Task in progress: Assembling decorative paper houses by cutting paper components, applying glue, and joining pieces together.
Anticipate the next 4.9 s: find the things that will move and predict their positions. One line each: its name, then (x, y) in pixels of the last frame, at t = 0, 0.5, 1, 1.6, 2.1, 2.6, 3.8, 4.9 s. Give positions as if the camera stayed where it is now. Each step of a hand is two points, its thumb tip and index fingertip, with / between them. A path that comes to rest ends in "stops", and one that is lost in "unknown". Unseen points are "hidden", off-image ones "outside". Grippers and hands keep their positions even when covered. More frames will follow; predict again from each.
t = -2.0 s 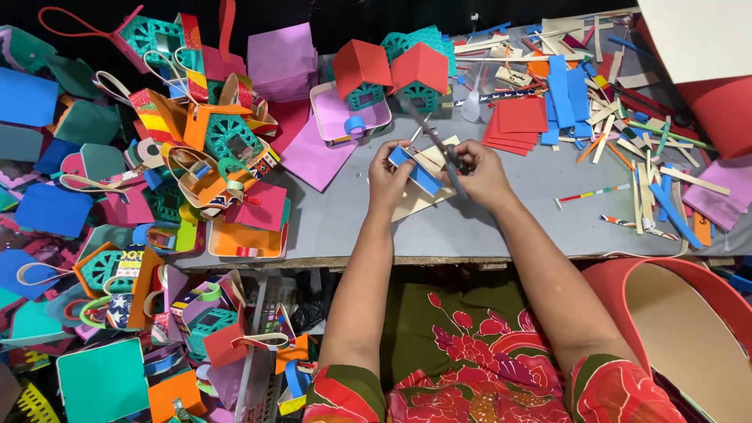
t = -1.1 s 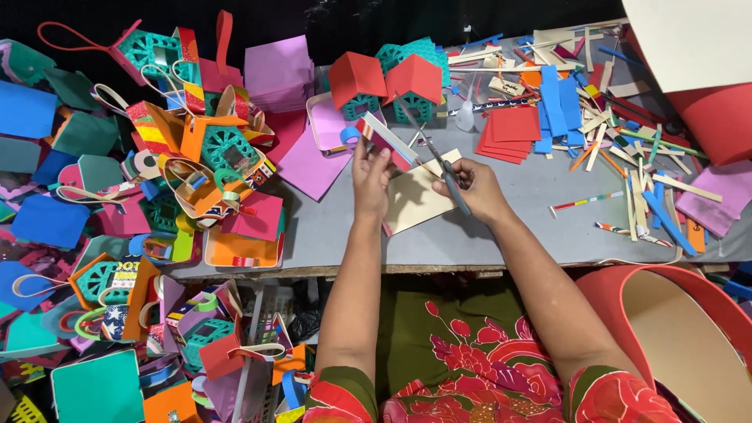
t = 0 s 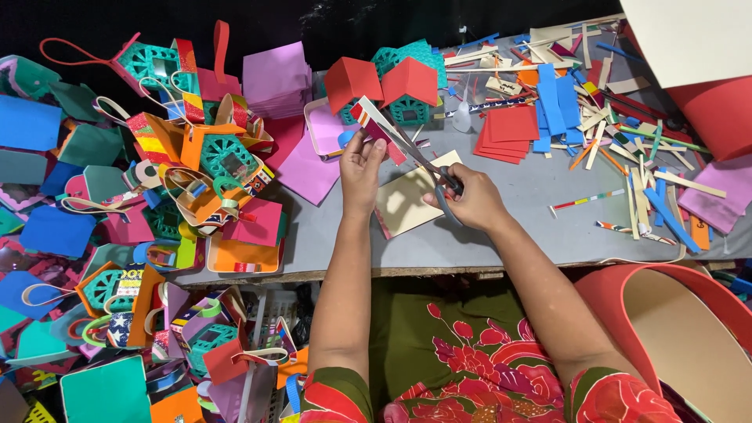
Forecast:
blue foam piece with patterned stripe sides: (381, 133) (381, 134) (381, 133) (378, 131) (377, 132) (379, 133) (399, 148) (410, 159)
left hand: (380, 142)/(374, 126) (383, 144)/(374, 126) (381, 140)/(373, 122) (380, 140)/(371, 121) (379, 142)/(370, 124) (375, 139)/(344, 109) (395, 157)/(364, 119) (411, 168)/(386, 130)
right hand: (425, 199)/(442, 189) (425, 199)/(442, 188) (426, 198)/(445, 191) (424, 195)/(446, 190) (425, 194)/(447, 193) (428, 190)/(451, 193) (428, 192)/(454, 193) (440, 193)/(455, 192)

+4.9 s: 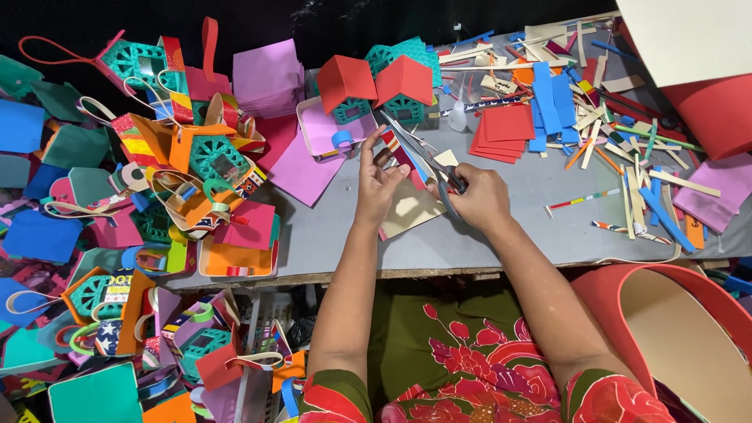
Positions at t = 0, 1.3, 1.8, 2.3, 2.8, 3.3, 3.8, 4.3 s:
scissors with grey and red handles: (432, 165) (468, 156) (436, 172) stops
blue foam piece with patterned stripe sides: (407, 157) (441, 176) (381, 124) (382, 113) (382, 112) (380, 113) (378, 114) (390, 124)
left hand: (408, 167)/(382, 128) (443, 193)/(432, 157) (385, 133)/(379, 126) (391, 123)/(380, 113) (393, 128)/(380, 113) (389, 130)/(378, 115) (388, 130)/(378, 115) (394, 138)/(386, 126)
right hand: (437, 192)/(453, 191) (445, 177)/(456, 162) (427, 192)/(437, 199) (424, 199)/(435, 201) (425, 199)/(434, 200) (424, 198)/(443, 200) stops

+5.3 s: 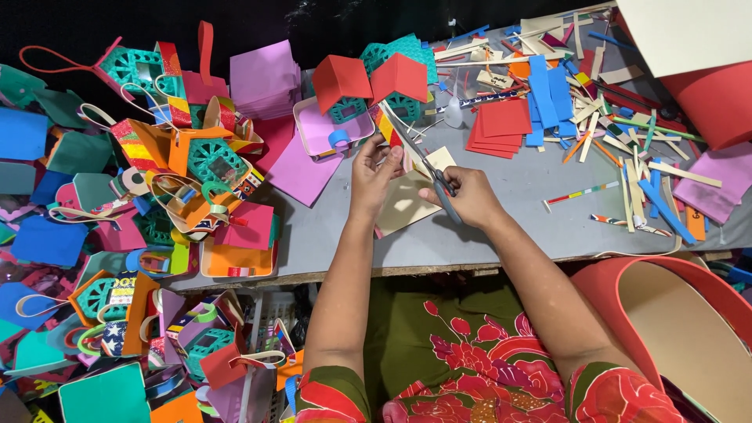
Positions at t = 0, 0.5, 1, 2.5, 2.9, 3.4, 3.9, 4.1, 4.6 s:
scissors with grey and red handles: (430, 169) (433, 164) (458, 149) (448, 153) (442, 161) (430, 185) (418, 188) stops
blue foam piece with patterned stripe sides: (391, 134) (408, 150) (400, 149) (370, 142) (377, 154) (337, 147) (330, 157) (339, 156) (335, 144)
left hand: (397, 146)/(392, 132) (411, 163)/(407, 148) (407, 161)/(394, 144) (363, 154)/(352, 146) (393, 162)/(361, 140) (357, 139)/(348, 139) (346, 145)/(342, 147) (357, 148)/(348, 149) (341, 150)/(325, 146)
right hand: (422, 193)/(443, 196) (426, 190)/(444, 193) (439, 163)/(444, 174) (434, 174)/(438, 174) (425, 184)/(433, 182) (422, 203)/(432, 209) stops

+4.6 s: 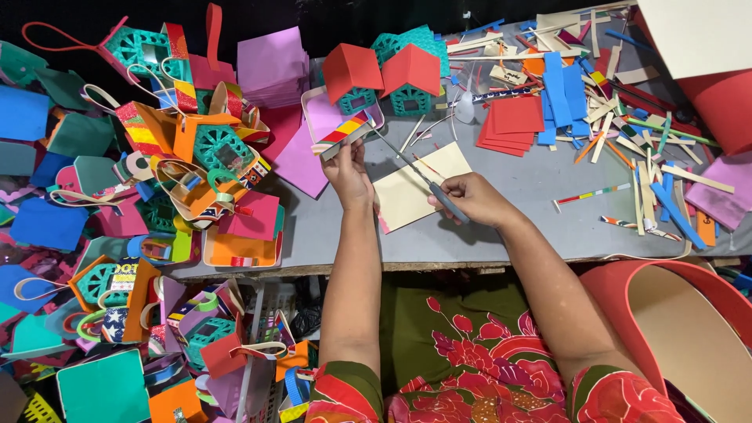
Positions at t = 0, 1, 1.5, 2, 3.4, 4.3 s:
left hand: (349, 140)/(333, 136) (352, 136)/(355, 138) (355, 134)/(343, 145) (362, 134)/(349, 141) (361, 132)/(349, 139) (357, 134)/(342, 140)

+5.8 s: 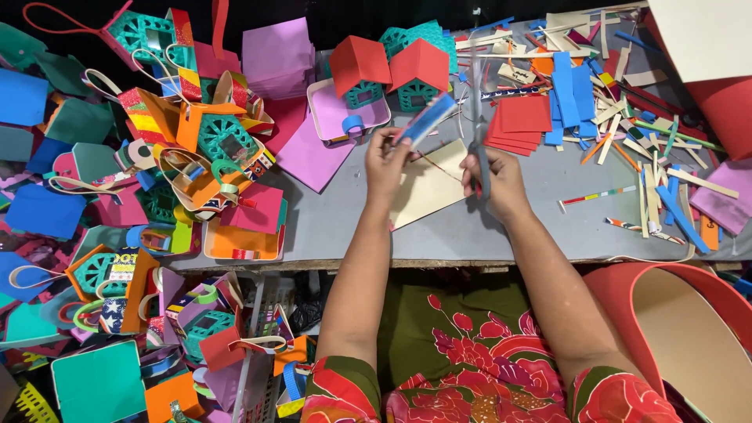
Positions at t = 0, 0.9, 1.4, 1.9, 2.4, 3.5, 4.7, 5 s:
scissors with grey and red handles: (478, 139) (433, 180) stops
blue foam piece with patterned stripe sides: (425, 121) (380, 112) (387, 110) stops
left hand: (406, 139)/(400, 130) (362, 130)/(355, 118) (371, 132)/(366, 122) stops
right hand: (462, 156)/(462, 167) (433, 201)/(444, 210) (433, 197)/(445, 209) (432, 199)/(446, 210) (432, 200)/(447, 211) stops

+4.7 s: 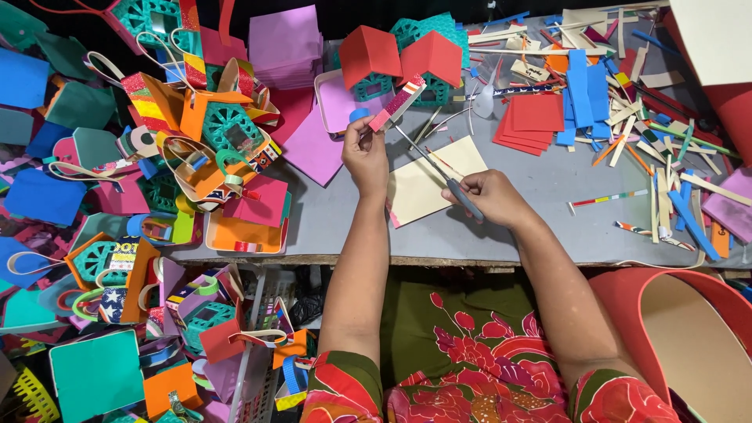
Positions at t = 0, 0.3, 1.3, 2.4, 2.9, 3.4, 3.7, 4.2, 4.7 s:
scissors with grey and red handles: (445, 176) (446, 176) (455, 172) (552, 162) stops
blue foam piece with patterned stripe sides: (397, 103) (398, 103) (399, 110) (452, 143) (444, 146) (436, 141) (442, 134) (454, 134) (446, 137)
left hand: (380, 128)/(372, 118) (380, 129)/(374, 119) (380, 129)/(367, 114) (425, 145)/(424, 132) (425, 146)/(430, 131) (415, 142)/(412, 123) (413, 135)/(416, 130) (441, 154)/(437, 124) (440, 154)/(433, 129)
right hand: (445, 197)/(461, 208) (445, 197)/(461, 208) (464, 199)/(474, 194) (484, 139)/(481, 124) (465, 154)/(463, 141) (446, 168)/(449, 144) (454, 153)/(458, 139) (454, 153)/(470, 131) (446, 163)/(458, 141)

